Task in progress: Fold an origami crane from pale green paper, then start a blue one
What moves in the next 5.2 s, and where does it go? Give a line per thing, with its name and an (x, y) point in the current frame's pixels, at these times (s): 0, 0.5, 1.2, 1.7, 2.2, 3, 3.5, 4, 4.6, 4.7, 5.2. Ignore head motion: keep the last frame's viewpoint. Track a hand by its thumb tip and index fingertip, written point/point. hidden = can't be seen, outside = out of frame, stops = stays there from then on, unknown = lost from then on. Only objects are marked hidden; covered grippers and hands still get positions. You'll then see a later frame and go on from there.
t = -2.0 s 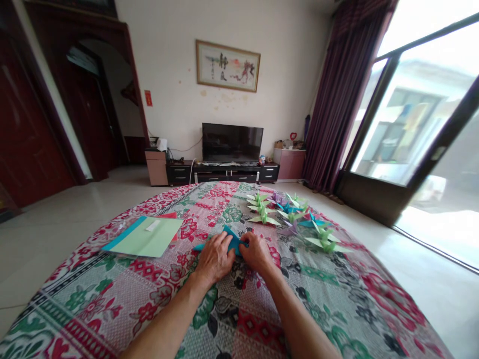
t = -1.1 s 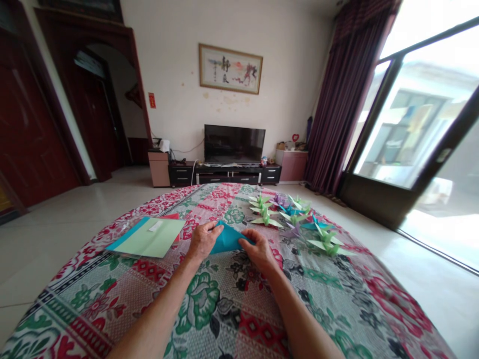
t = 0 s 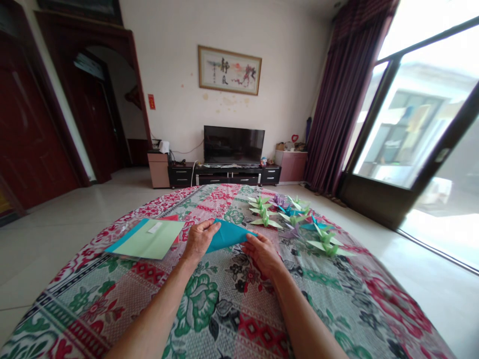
blue origami paper: (228, 235) (226, 235) (223, 237) (228, 242) (229, 253) (238, 243) stops
left hand: (221, 224)/(214, 233) (219, 224)/(216, 230) (218, 224)/(214, 227) (225, 228)/(219, 236) (225, 232)/(225, 233) (240, 258)/(242, 261) (241, 258)/(243, 260) (241, 258)/(244, 260) (233, 247)/(233, 254) stops
right hand: (248, 235)/(247, 232) (248, 234)/(247, 232) (253, 231)/(248, 237) (242, 231)/(239, 224) (240, 244)/(236, 244) (248, 243)/(247, 232) (251, 243)/(250, 237) (251, 243)/(250, 244) (249, 243)/(246, 242) stops

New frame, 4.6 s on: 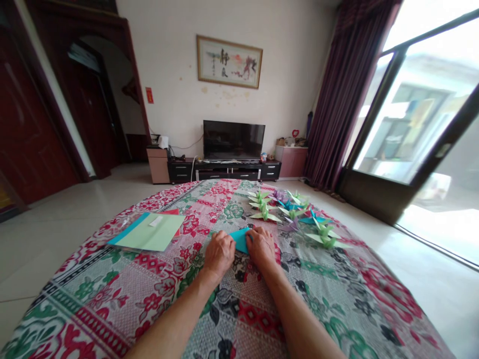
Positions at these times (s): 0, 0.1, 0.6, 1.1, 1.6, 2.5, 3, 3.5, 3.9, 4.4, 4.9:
blue origami paper: (239, 239) (239, 239) (239, 238) (236, 239) (235, 240) (238, 237) (244, 242) (245, 242) (245, 242) (242, 237) (244, 222)
left hand: (233, 240)/(233, 246) (231, 240)/(231, 245) (233, 241)/(231, 244) (226, 243)/(223, 240) (208, 239)/(212, 236) (230, 244)/(228, 240) (230, 243)/(228, 240) (230, 243)/(228, 240) (229, 243)/(228, 240) (228, 233)/(230, 214) (227, 234)/(235, 233)
right hand: (248, 236)/(246, 235) (248, 236)/(246, 235) (246, 238)/(245, 236) (245, 238)/(245, 236) (245, 238)/(245, 236) (238, 243)/(245, 235) (260, 254)/(261, 238) (266, 247)/(259, 246) (258, 251)/(258, 241) (257, 246)/(253, 242) (250, 252)/(247, 241)

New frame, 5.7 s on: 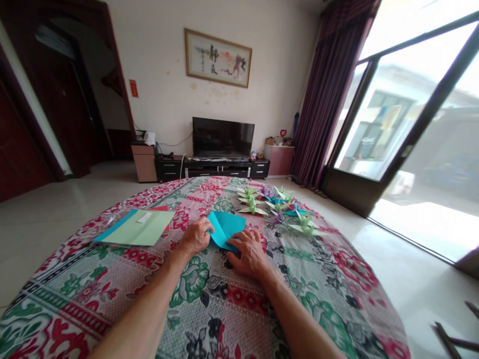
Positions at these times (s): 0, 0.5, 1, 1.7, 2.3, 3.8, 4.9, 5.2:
left hand: (204, 232)/(214, 233) (205, 225)/(213, 213) (213, 224)/(221, 217) (205, 228)/(212, 227) (216, 222)/(218, 217) (215, 221)/(217, 222) (215, 230)/(220, 217) (218, 229)/(224, 228)
right hand: (229, 254)/(226, 245) (223, 257)/(221, 242) (224, 254)/(223, 248) (231, 247)/(225, 242) (232, 243)/(229, 246) (224, 251)/(218, 250) stops

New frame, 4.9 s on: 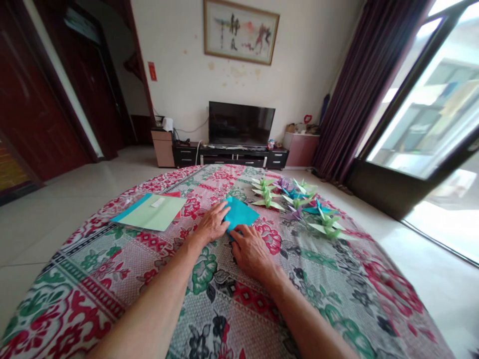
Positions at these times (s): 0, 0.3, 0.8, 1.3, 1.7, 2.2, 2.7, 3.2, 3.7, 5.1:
left hand: (226, 221)/(232, 208) (230, 221)/(235, 220) (231, 220)/(232, 219) (230, 226)/(231, 216) (227, 228)/(231, 217) (229, 231)/(232, 217) (230, 232)/(232, 217) (231, 231)/(232, 216) (230, 230)/(232, 217) (229, 225)/(233, 216)
right hand: (235, 242)/(229, 236) (234, 242)/(228, 234) (236, 242)/(230, 235) (239, 244)/(230, 241) (238, 246)/(229, 243) (238, 247)/(227, 242) (244, 249)/(230, 240) (242, 248)/(229, 242) (242, 249)/(227, 235) (238, 248)/(226, 244)

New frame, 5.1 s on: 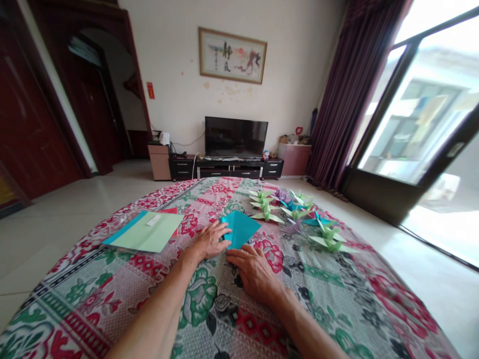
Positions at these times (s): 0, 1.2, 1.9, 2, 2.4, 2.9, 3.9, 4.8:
left hand: (228, 242)/(232, 232) (223, 221)/(224, 221) (229, 231)/(233, 231) (230, 236)/(236, 236) (227, 236)/(237, 238) (231, 238)/(236, 245) (235, 234)/(231, 242) (236, 235)/(230, 242)
right hand: (238, 268)/(225, 264) (238, 269)/(225, 262) (230, 270)/(218, 259) (227, 275)/(213, 263) (262, 255)/(249, 236) (255, 243)/(250, 238) (251, 238)/(247, 239) (250, 238)/(247, 238)

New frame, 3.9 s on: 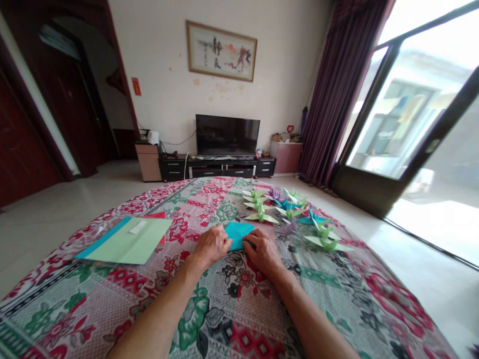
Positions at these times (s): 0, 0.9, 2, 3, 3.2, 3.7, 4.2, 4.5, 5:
left hand: (228, 238)/(224, 246) (229, 239)/(223, 246) (206, 256)/(207, 257) (197, 256)/(195, 257) (208, 243)/(205, 246) (218, 253)/(220, 254) (216, 256)/(221, 252) (221, 251)/(223, 251) (227, 251)/(220, 253)
right hand: (245, 242)/(241, 242) (244, 241)/(241, 241) (242, 240)/(235, 236) (233, 244)/(236, 237) (233, 244)/(236, 238) (233, 243)/(236, 237) (230, 248)/(237, 237) stops

